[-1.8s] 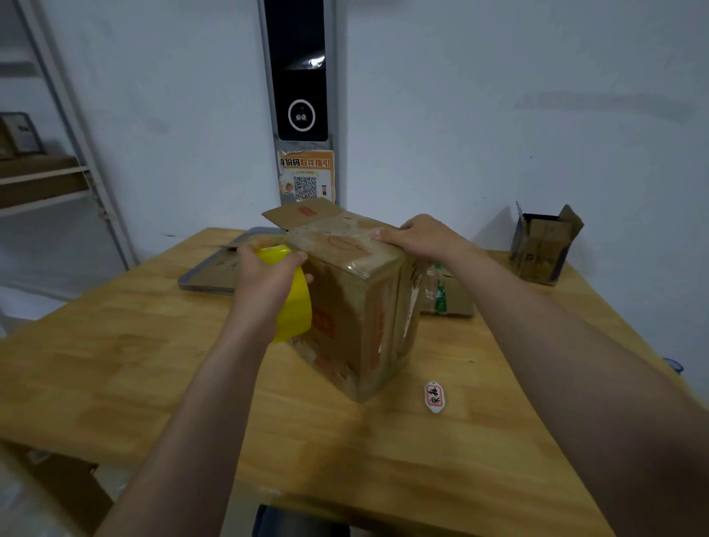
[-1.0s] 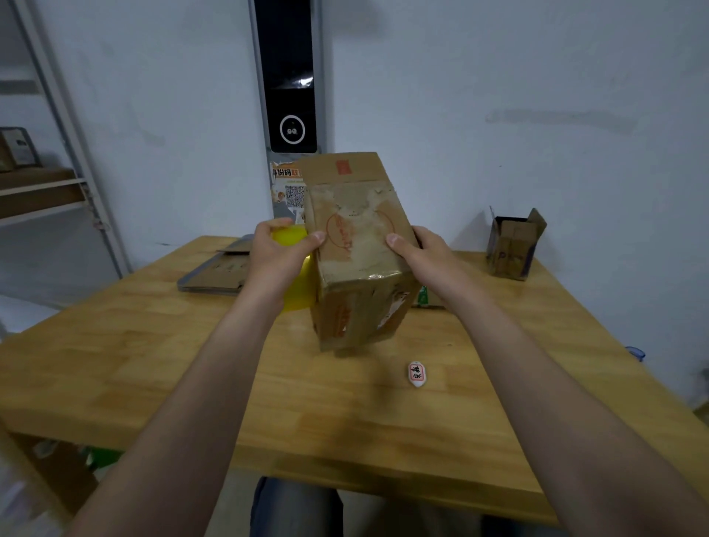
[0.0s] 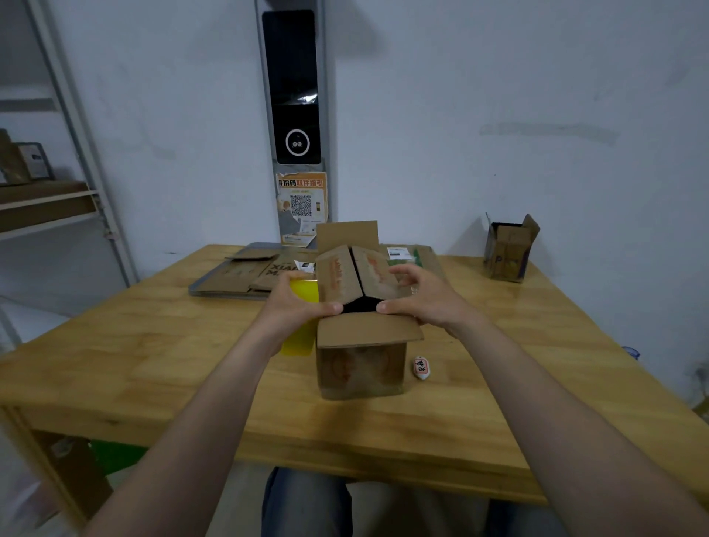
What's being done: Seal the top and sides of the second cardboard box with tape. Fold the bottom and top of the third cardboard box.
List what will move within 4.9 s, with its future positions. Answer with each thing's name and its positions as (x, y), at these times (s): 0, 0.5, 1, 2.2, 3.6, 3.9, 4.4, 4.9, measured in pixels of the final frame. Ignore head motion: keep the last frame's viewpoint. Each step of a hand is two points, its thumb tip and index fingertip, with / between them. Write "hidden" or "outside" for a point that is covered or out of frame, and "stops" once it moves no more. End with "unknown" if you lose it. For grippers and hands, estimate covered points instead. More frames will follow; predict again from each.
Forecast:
cardboard box with red print: (361, 327) (358, 327) (350, 319) (460, 222) (488, 239) stops
cardboard box with green tree print: (408, 258) (408, 258) (408, 258) (408, 258) (408, 258) (408, 258) (402, 214) (381, 150)
yellow tape roll: (299, 318) (301, 302) (286, 319) (418, 216) (366, 246) (340, 263) (350, 274) (348, 254)
left hand: (343, 301)/(307, 275) (336, 293)/(305, 272) (293, 281)/(287, 282) (442, 213)/(423, 193) (389, 262)/(392, 243) (368, 276)/(365, 259) (375, 289)/(374, 273) (366, 247)/(355, 235)
right hand: (373, 305)/(385, 268) (411, 277)/(438, 236) (376, 311)/(398, 261) (478, 217)/(497, 196) (457, 283)/(461, 267) (430, 288)/(435, 283) (432, 281)/(443, 278) (418, 230)/(421, 221)

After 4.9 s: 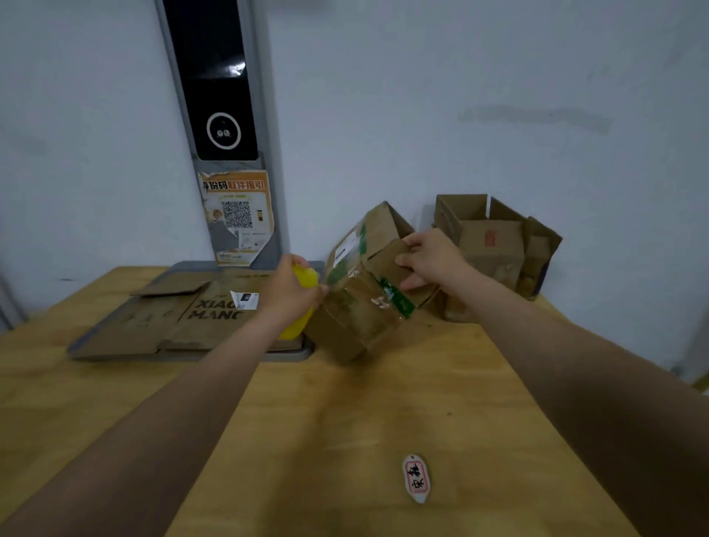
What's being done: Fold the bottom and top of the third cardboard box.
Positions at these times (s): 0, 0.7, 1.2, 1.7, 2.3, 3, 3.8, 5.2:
cardboard box with green tree print: (368, 282) outside outside outside outside (305, 453) (314, 412) (321, 461)
yellow tape roll: (299, 299) (100, 350) (40, 382) (123, 350) (95, 363) (115, 386) (157, 401) (175, 424)
small white and red cutter: (415, 477) (415, 477) (415, 477) (437, 464) (494, 515) stops
left hand: (325, 286)/(308, 271) (148, 288)/(92, 268) (177, 348)/(109, 320) (231, 334)/(194, 302) (210, 345)/(166, 316) (153, 334)/(119, 328) (187, 330)/(180, 333) (231, 396)/(176, 379)
right hand: (398, 261)/(400, 246) (308, 351)/(345, 366) (361, 383)/(344, 350) (442, 468)/(436, 476) (328, 377)/(344, 369) (382, 312)/(381, 317) (329, 333)/(325, 294) (370, 440)/(375, 359)

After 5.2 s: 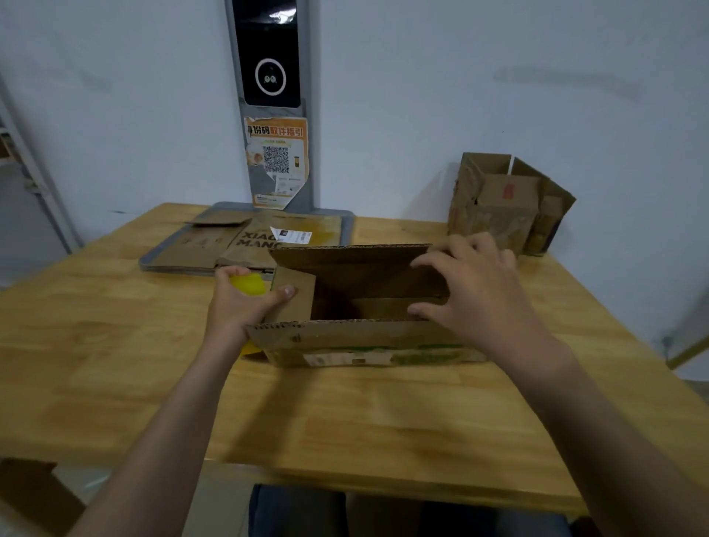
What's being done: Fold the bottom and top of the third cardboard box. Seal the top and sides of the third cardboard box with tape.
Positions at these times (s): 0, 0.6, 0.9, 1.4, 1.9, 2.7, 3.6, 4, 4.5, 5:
cardboard box with green tree print: (371, 310) (374, 317) (372, 316) (375, 315) (368, 302) (382, 320) stops
yellow tape roll: (250, 301) (247, 304) (247, 305) (250, 308) (259, 301) (270, 212) (366, 242) (383, 252) (387, 252) (371, 254)
left hand: (292, 284)/(249, 271) (289, 289)/(246, 275) (284, 288)/(247, 275) (283, 282)/(250, 274) (295, 270)/(259, 264) (320, 206)/(311, 182) (321, 228)/(331, 237) (333, 242)/(338, 255) (313, 251)/(291, 241) (276, 262)/(256, 258)
right hand: (402, 308)/(410, 255) (443, 325)/(451, 287) (461, 317)/(467, 311) (448, 298)/(506, 241) (442, 282)/(440, 270) (445, 285)/(445, 295) (363, 261)/(378, 232) (388, 243)/(406, 216) (402, 254)/(410, 212) (386, 250)/(391, 232)

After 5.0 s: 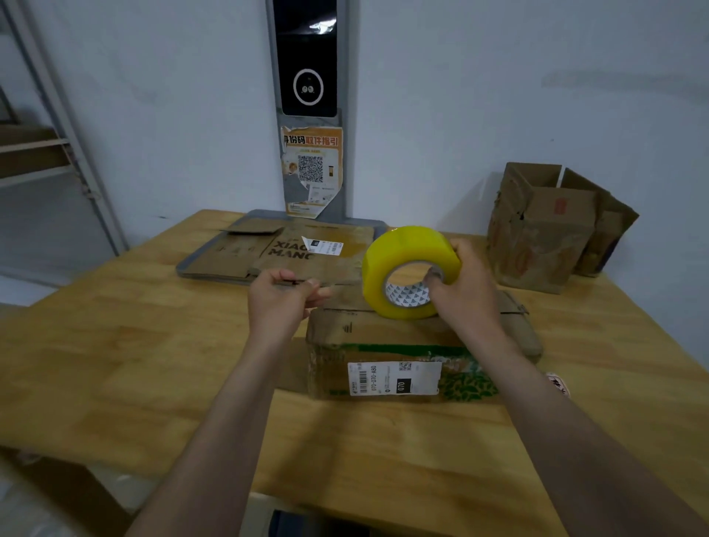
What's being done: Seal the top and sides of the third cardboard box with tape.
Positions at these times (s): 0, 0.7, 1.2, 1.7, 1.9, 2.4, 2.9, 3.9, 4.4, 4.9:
cardboard box with green tree print: (415, 343) (415, 343) (415, 343) (415, 343) (415, 343) (425, 347) (425, 342) (426, 345) (434, 342) (395, 341)
yellow tape roll: (410, 273) (418, 279) (421, 280) (423, 280) (424, 280) (418, 276) (430, 273) (425, 277) (482, 277) (437, 278)
left hand: (309, 279)/(289, 274) (293, 313)/(273, 314) (311, 312)/(302, 320) (318, 316)/(298, 316) (351, 303)/(336, 266) (354, 357)/(366, 272) (358, 352)/(368, 281) (407, 343)/(367, 284) (411, 341)/(364, 283) (396, 352)/(344, 278)
right hand: (426, 271)/(432, 251) (433, 277)/(440, 252) (437, 278)/(443, 256) (438, 278)/(445, 256) (438, 278)/(446, 257) (435, 275)/(444, 249) (449, 267)/(448, 228) (438, 281)/(451, 242) (497, 270)/(500, 247) (451, 285)/(457, 285)

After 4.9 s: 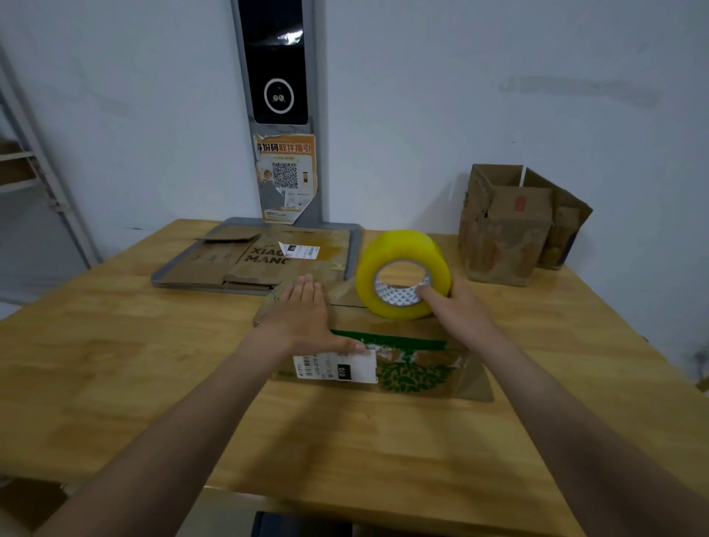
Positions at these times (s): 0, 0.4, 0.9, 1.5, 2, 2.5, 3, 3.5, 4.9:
cardboard box with green tree print: (366, 338) (353, 337) (353, 335) (349, 333) (349, 334) (346, 331) (344, 331) (316, 364) (437, 303)
yellow tape roll: (402, 276) (381, 276) (446, 280) (423, 281) (471, 282) (489, 329) (488, 342) (452, 417) (423, 378)
left hand: (364, 347)/(316, 280) (372, 347)/(324, 278) (373, 346)/(324, 278) (425, 354)/(402, 285) (426, 356)/(377, 279) (429, 357)/(384, 278) (471, 361)/(449, 291) (395, 408)/(389, 323) (408, 338)/(416, 284)
right hand: (415, 281)/(421, 281) (394, 283)/(404, 287) (462, 274)/(465, 248) (437, 291)/(445, 270) (492, 279)/(488, 249) (516, 327)/(504, 291) (504, 345)/(501, 305) (459, 412)/(437, 371) (452, 322)/(442, 302)

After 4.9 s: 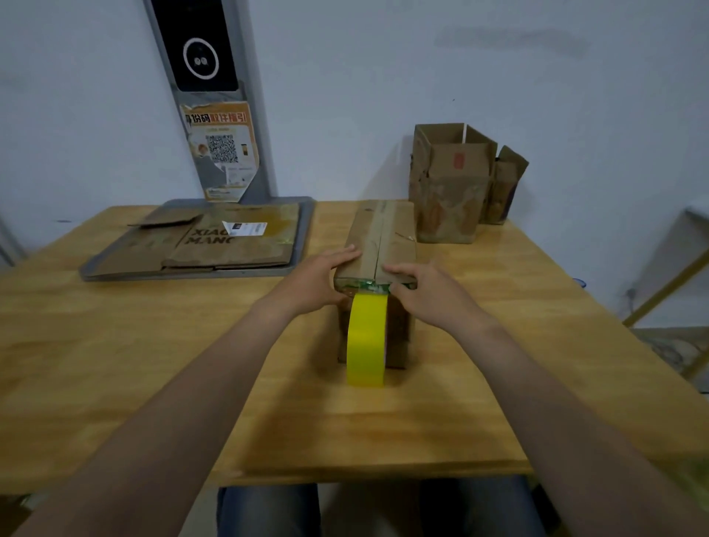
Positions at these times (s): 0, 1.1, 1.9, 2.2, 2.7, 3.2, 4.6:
yellow tape roll: (368, 339) (377, 350) (362, 347) (337, 354) stops
small white and red cutter: (472, 321) (472, 321) (472, 321) (472, 321) (472, 321) (465, 305) (387, 261)
left hand: (353, 303)/(357, 249) (386, 307)/(391, 315) (375, 296)/(385, 315) (363, 301)/(367, 327) (366, 303)/(369, 339) (369, 304)/(370, 335) (365, 303)/(372, 330)
right hand: (391, 282)/(381, 264) (363, 279)/(364, 254) (365, 287)/(365, 249) (363, 287)/(364, 250) (458, 265)/(458, 277) (464, 301)/(467, 312) (374, 263)/(382, 266)

